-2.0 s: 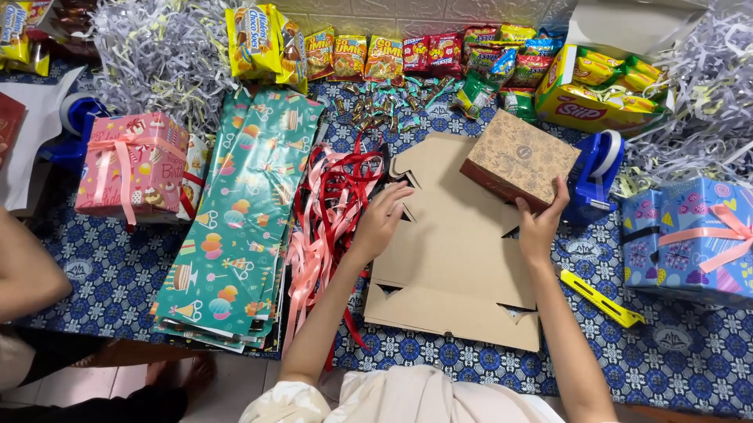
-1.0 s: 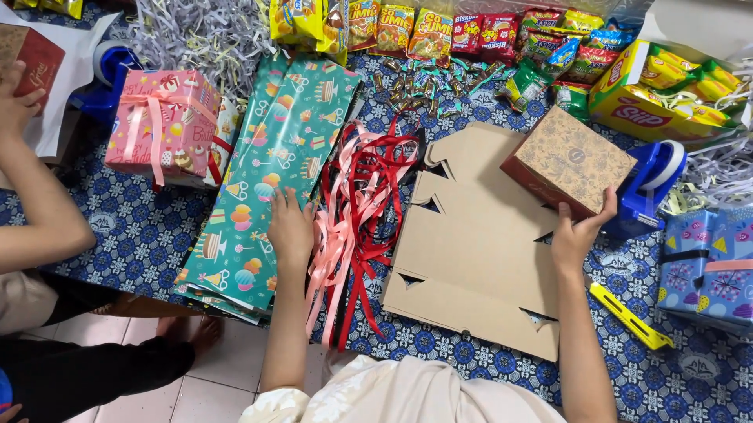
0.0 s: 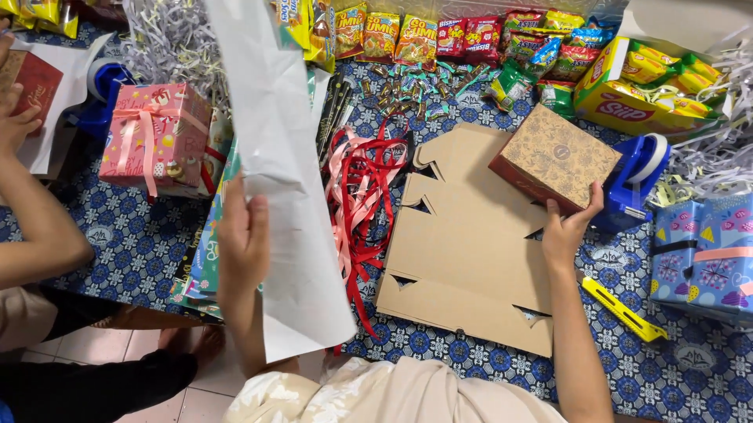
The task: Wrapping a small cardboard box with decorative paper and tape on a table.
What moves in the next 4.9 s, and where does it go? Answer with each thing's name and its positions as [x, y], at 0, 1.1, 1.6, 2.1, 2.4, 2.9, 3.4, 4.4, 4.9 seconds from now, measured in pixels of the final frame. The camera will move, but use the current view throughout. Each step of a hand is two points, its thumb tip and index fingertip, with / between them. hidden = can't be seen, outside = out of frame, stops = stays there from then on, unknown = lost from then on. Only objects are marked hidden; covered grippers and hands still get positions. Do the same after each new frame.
small brown patterned cardboard box: [554, 160] [596, 169] [596, 169] [596, 169] [578, 162] [599, 154] [612, 175] [493, 225] [491, 224]
teal birthday wrapping paper sheet with white back: [286, 188] [492, 197] [476, 217] [475, 217] [481, 221] [474, 221] [491, 218] [478, 217] [476, 218]
left hand: [254, 199]/[249, 162] [407, 192]/[415, 169] [387, 218]/[385, 195] [476, 228]/[487, 195] [491, 241]/[489, 200] [490, 242]/[487, 200] [488, 202]/[488, 174] [460, 201]/[465, 178] [461, 200]/[466, 177]
right hand: [551, 196]/[598, 182] [645, 254]/[590, 209] [522, 270]/[554, 250] [593, 218]/[606, 212] [589, 185]/[606, 188] [610, 173]/[661, 160] [646, 222]/[673, 207] [562, 146]/[578, 118] [551, 135]/[554, 116]

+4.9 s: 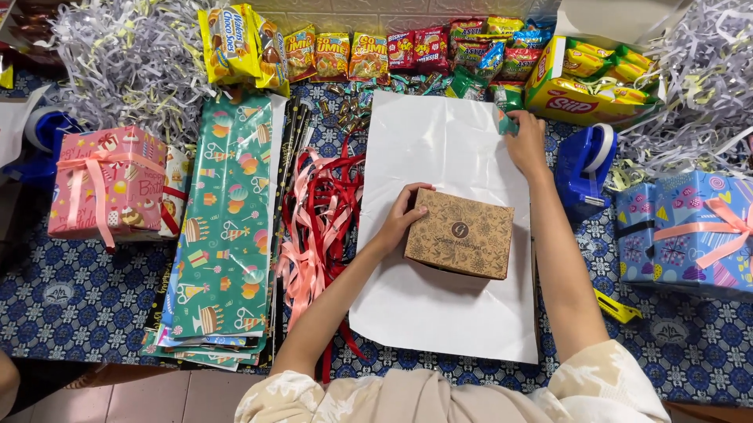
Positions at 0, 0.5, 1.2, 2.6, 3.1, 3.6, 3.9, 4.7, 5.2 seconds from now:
left hand: [428, 212]/[431, 189] [427, 213]/[429, 190] [426, 212]/[428, 189] [387, 233]/[379, 208] [399, 237]/[390, 209] [398, 237]/[390, 208] [399, 237]/[389, 208] [410, 229]/[413, 208] [437, 254]/[459, 238]
right hand: [509, 135]/[510, 117] [519, 100]/[522, 105] [520, 101]/[520, 105] [473, 280]/[454, 231] [491, 279]/[468, 235] [482, 261]/[463, 222] [482, 262]/[466, 222] [492, 277]/[490, 254] [447, 353]/[431, 320]

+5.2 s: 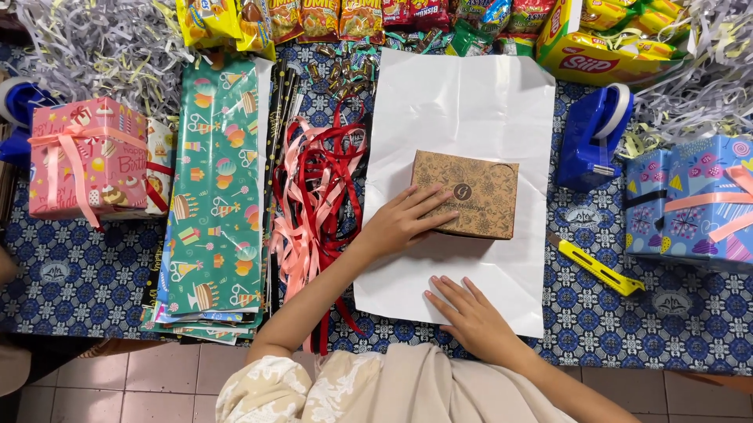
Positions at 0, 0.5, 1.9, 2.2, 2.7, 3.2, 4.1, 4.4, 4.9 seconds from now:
small brown patterned cardboard box: [464, 195] [460, 191] [461, 170] [458, 162] [450, 162] [446, 161] stops
teal birthday wrapping paper sheet with white back: [456, 192] [454, 189] [457, 187] [460, 176] stops
left hand: [433, 227]/[456, 211] [426, 212]/[454, 209] [423, 195]/[442, 181] [414, 186]/[433, 162] [389, 162]/[402, 167] [361, 204]/[374, 203] [367, 228]/[351, 220] [349, 216]/[346, 211] [467, 250]/[483, 211]
right hand: [443, 326]/[426, 294] [442, 319]/[426, 296] [470, 193]/[486, 192] [465, 176]/[476, 175] [463, 177]/[472, 172] [459, 174]/[458, 150] [457, 172]/[457, 151] [457, 173]/[458, 157] [457, 172]/[459, 159]

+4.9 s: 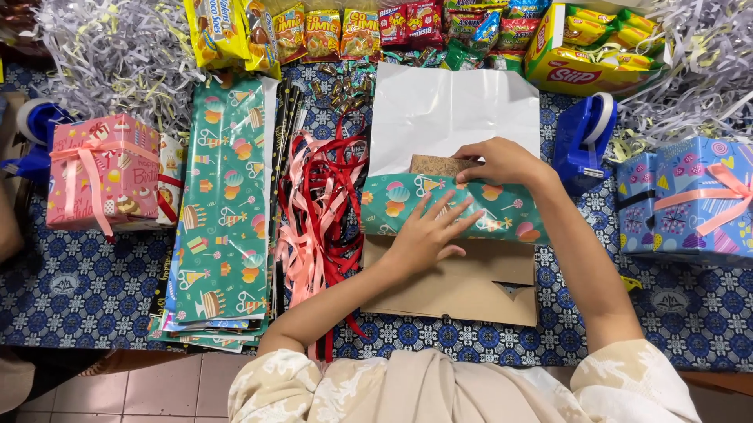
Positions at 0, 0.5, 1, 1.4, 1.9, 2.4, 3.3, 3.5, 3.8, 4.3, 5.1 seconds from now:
small brown patterned cardboard box: [442, 167] [447, 165] [448, 163] [442, 165] [441, 165] [445, 165] [458, 162] stops
left hand: [468, 251]/[481, 211] [466, 233]/[479, 209] [464, 230]/[477, 207] [467, 233]/[479, 200] [457, 236]/[481, 204] [456, 235]/[479, 203] [465, 235]/[479, 198] [459, 231]/[470, 199] [460, 235]/[472, 194] [445, 234]/[472, 195] [374, 174]/[360, 160]
right hand: [455, 177]/[457, 165] [459, 169]/[453, 166] [457, 165]/[449, 159] [458, 167]/[449, 167] [460, 166]/[449, 169] [461, 163]/[452, 168] [484, 153]/[481, 134] [467, 208]/[469, 204] [498, 209]/[498, 201] [468, 228]/[465, 221] [469, 230]/[464, 226]

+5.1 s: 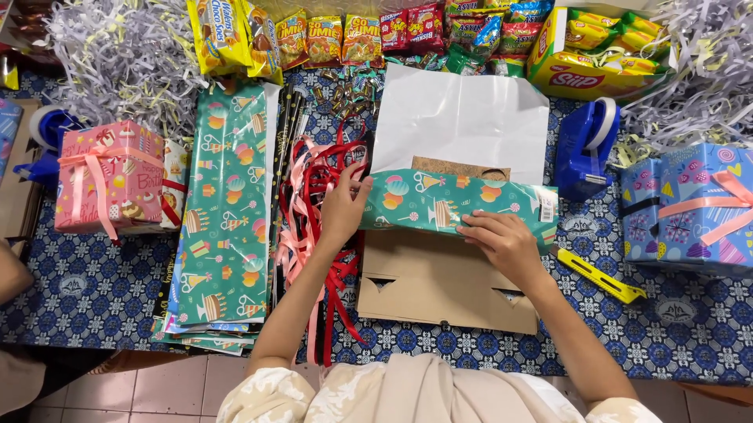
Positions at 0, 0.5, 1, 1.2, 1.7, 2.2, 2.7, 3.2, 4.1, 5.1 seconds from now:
small brown patterned cardboard box: [460, 169] [460, 169] [460, 169] [442, 162] [441, 168] [460, 175] [460, 175] [460, 175] hidden hidden
teal birthday wrapping paper sheet with white back: [460, 182] [461, 181] [454, 177] [454, 175] [453, 179] [460, 185] [461, 185] [459, 190] [458, 204] [460, 204]
left hand: [371, 180]/[359, 165] [369, 169]/[371, 153] [441, 243]/[454, 215] [440, 240]/[455, 213] [440, 248]/[455, 219] [445, 253]/[458, 219] [447, 256]/[458, 217] [445, 253]/[459, 219] [438, 249]/[443, 244] [445, 228]/[464, 216]
right hand: [466, 236]/[461, 232] [467, 236]/[462, 231] [470, 184]/[466, 171] [455, 155]/[449, 155] [452, 152]/[452, 163] [462, 104]/[457, 95] [479, 84]/[489, 72] [480, 109]/[483, 111] [460, 235]/[453, 221] [536, 226]/[550, 209]

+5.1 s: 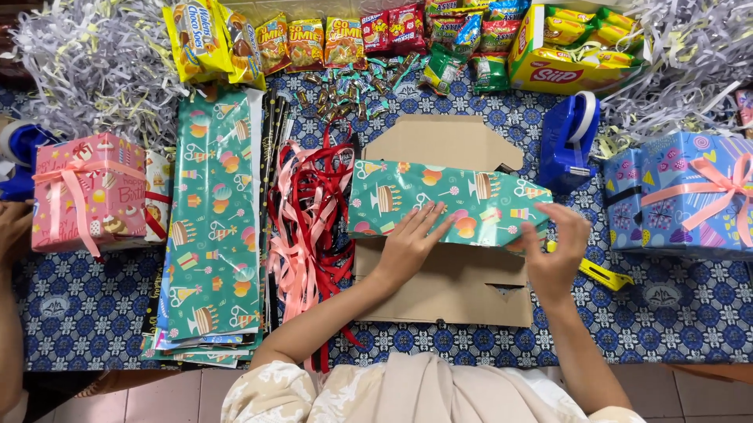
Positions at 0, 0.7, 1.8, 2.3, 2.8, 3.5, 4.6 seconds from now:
left hand: [437, 229]/[455, 216] [430, 225]/[450, 211] [435, 225]/[452, 212] [443, 254]/[446, 205] [366, 208]/[367, 202] [364, 197]/[330, 165] [366, 194]/[369, 187]
right hand: [526, 222]/[539, 206] [537, 212]/[539, 217] [527, 223]/[543, 205] [472, 231]/[470, 228] [476, 223]/[472, 225] [481, 225]/[476, 227] [448, 237]/[452, 222]

